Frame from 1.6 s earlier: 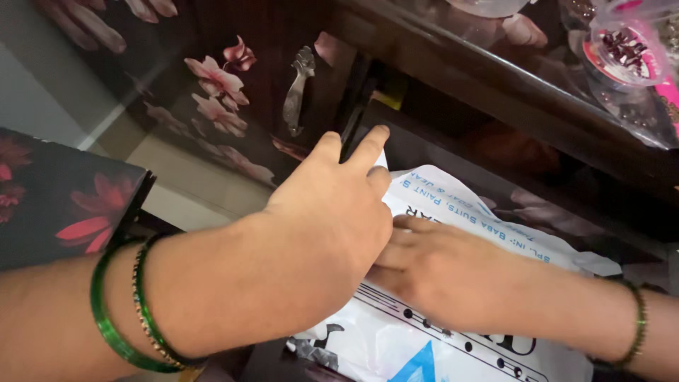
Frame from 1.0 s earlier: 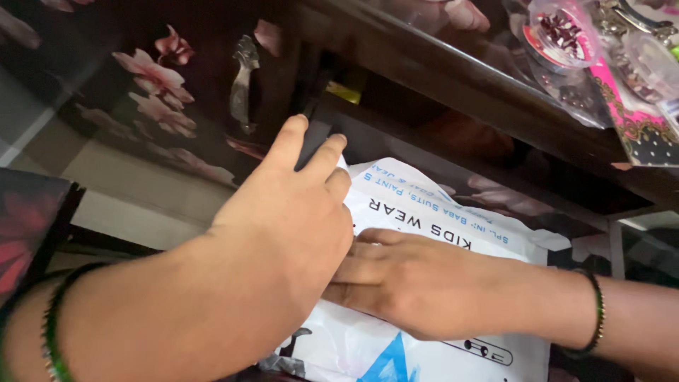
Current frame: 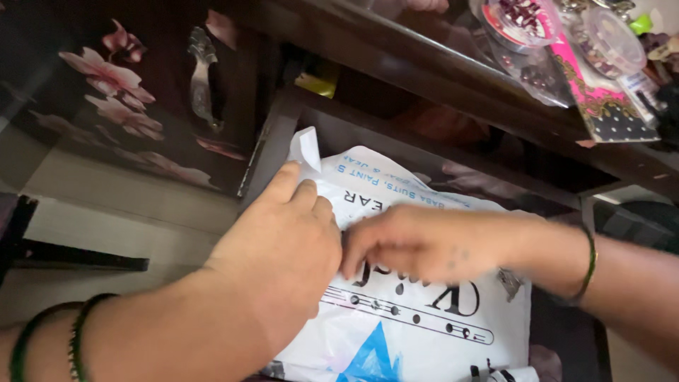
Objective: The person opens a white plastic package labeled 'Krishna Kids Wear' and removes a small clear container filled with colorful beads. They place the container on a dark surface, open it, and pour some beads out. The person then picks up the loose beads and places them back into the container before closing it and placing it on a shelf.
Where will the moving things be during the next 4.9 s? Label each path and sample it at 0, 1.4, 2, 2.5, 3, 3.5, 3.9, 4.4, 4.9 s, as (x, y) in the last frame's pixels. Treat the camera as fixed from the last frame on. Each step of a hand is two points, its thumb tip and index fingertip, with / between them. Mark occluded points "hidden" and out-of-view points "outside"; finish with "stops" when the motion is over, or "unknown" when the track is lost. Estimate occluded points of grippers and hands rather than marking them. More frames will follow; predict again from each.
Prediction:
small clear red-rimmed container of maroon beads: (518, 20) (518, 20) (518, 20) (518, 20) (518, 20) (518, 20) outside (400, 224) (329, 199)
left hand: (301, 300)/(300, 245) (290, 310)/(263, 254) (290, 304)/(262, 254) (289, 303)/(261, 255) (295, 304)/(270, 249) (386, 269)/(362, 217) (384, 257)/(373, 202) (281, 247)/(278, 206) (309, 226)/(307, 171)
right hand: (372, 262)/(350, 278) (360, 217)/(321, 201) (395, 250)/(344, 236) (385, 214)/(351, 201) (376, 235)/(324, 214) (505, 3)/outside (453, 60)/outside (402, 290)/(388, 166) (320, 235)/(323, 159)

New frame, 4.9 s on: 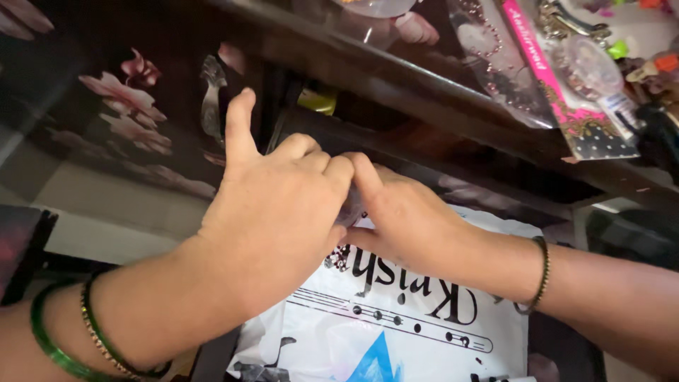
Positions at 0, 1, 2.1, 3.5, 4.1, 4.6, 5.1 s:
small clear red-rimmed container of maroon beads: (351, 206) hidden hidden hidden (337, 227) hidden hidden
left hand: (332, 231)/(331, 180) (325, 216)/(328, 197) (321, 218)/(326, 208) (315, 219)/(323, 206) (310, 219)/(321, 202) (319, 219)/(322, 209) (304, 222)/(316, 208)
right hand: (340, 240)/(345, 170) (377, 279)/(344, 253) (361, 242)/(351, 227) (380, 274)/(354, 258) (367, 270)/(353, 256) (364, 233)/(357, 222) (388, 290)/(365, 276)

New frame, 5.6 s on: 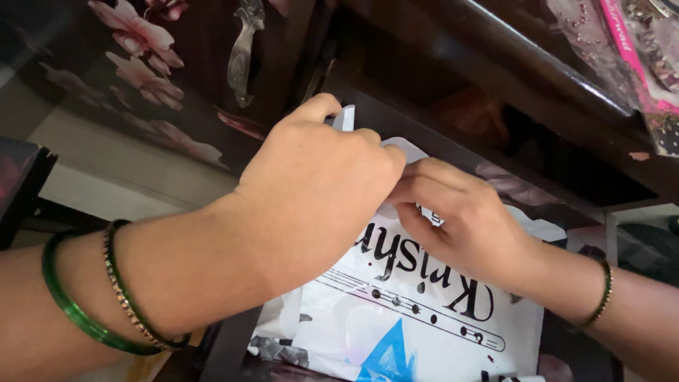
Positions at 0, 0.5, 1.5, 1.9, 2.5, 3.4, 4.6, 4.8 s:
small clear red-rimmed container of maroon beads: hidden hidden hidden (375, 203) (382, 206) hidden (404, 254) (406, 255)
left hand: (349, 192)/(368, 178) (340, 189)/(356, 181) (349, 188)/(356, 185) (354, 188)/(358, 181) (375, 192)/(369, 188) (363, 195)/(377, 184) (382, 262)/(381, 246) (385, 266)/(386, 249)
right hand: (401, 214)/(391, 198) (406, 268)/(398, 251) (393, 276)/(380, 259) (393, 284)/(379, 263) (409, 214)/(400, 202) (405, 229)/(393, 216) (492, 365)/(491, 367) (482, 351)/(470, 360)

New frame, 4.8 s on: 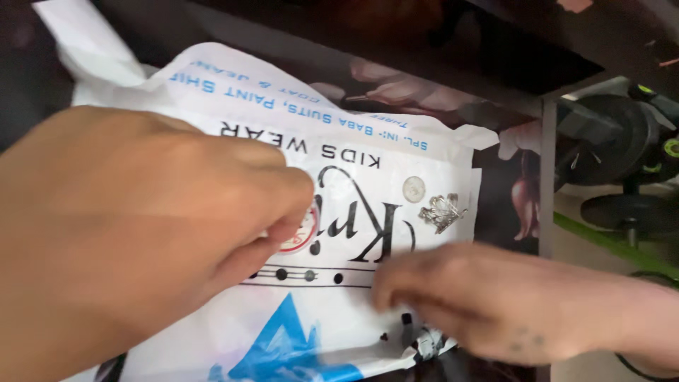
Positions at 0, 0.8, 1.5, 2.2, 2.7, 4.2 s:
small clear red-rimmed container of maroon beads: (300, 228) (281, 220) (278, 234) (269, 230) (264, 234) (265, 251)
left hand: (272, 250)/(271, 227) (258, 240)/(253, 217) (251, 248)/(246, 231) (240, 244)/(246, 223) (249, 252)/(256, 219) (255, 256)/(255, 231)
right hand: (414, 317)/(403, 325) (373, 251)/(360, 264) (395, 275)/(405, 268) (369, 255)/(363, 239) (353, 264)/(360, 250) (366, 257)/(366, 242)

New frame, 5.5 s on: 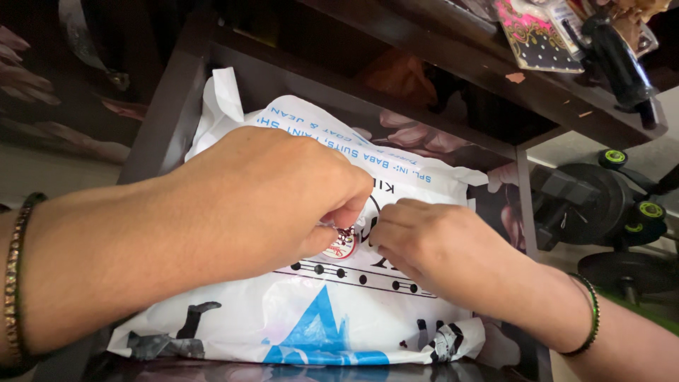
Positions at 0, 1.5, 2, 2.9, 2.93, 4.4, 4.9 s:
small clear red-rimmed container of maroon beads: (341, 241) (339, 244) (339, 244) (344, 237) (345, 236) (313, 205) (317, 195)
left hand: (334, 250)/(330, 224) (322, 237)/(331, 224) (337, 247)/(338, 224) (324, 231)/(329, 216) (324, 231)/(330, 214) (300, 243)/(326, 197) (348, 237)/(351, 173)
right hand: (387, 261)/(390, 250) (391, 257)/(398, 248) (394, 242)/(395, 231) (386, 235)/(388, 223) (385, 233)/(386, 222) (516, 18)/outside (484, 50)/(538, 18)

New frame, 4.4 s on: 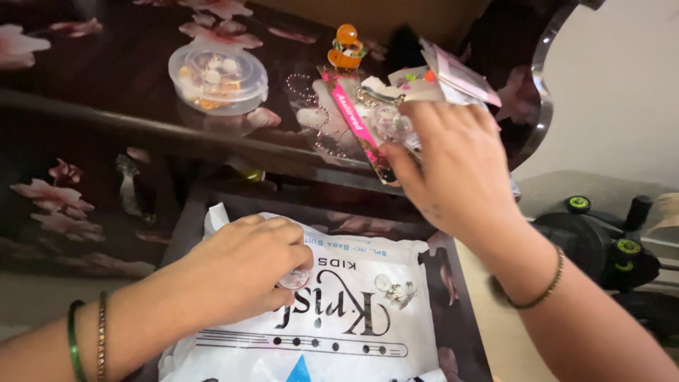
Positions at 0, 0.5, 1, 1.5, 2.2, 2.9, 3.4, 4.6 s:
small clear container of multicolored beads: (395, 125) (375, 141) (311, 263) (300, 267) (301, 285) (307, 278) (300, 276) (302, 287)
left hand: (287, 307)/(305, 270) (314, 296)/(317, 250) (297, 297)/(325, 241) (309, 314)/(325, 235) (306, 329)/(332, 230) (311, 318)/(313, 249) (310, 314)/(299, 253) (302, 331)/(302, 258)
right hand: (388, 148)/(408, 123) (374, 168)/(393, 151) (333, 291)/(336, 250) (332, 281)/(330, 274) (335, 276)/(345, 261) (347, 272)/(339, 241) (368, 311)/(366, 303) (333, 271)/(330, 270)

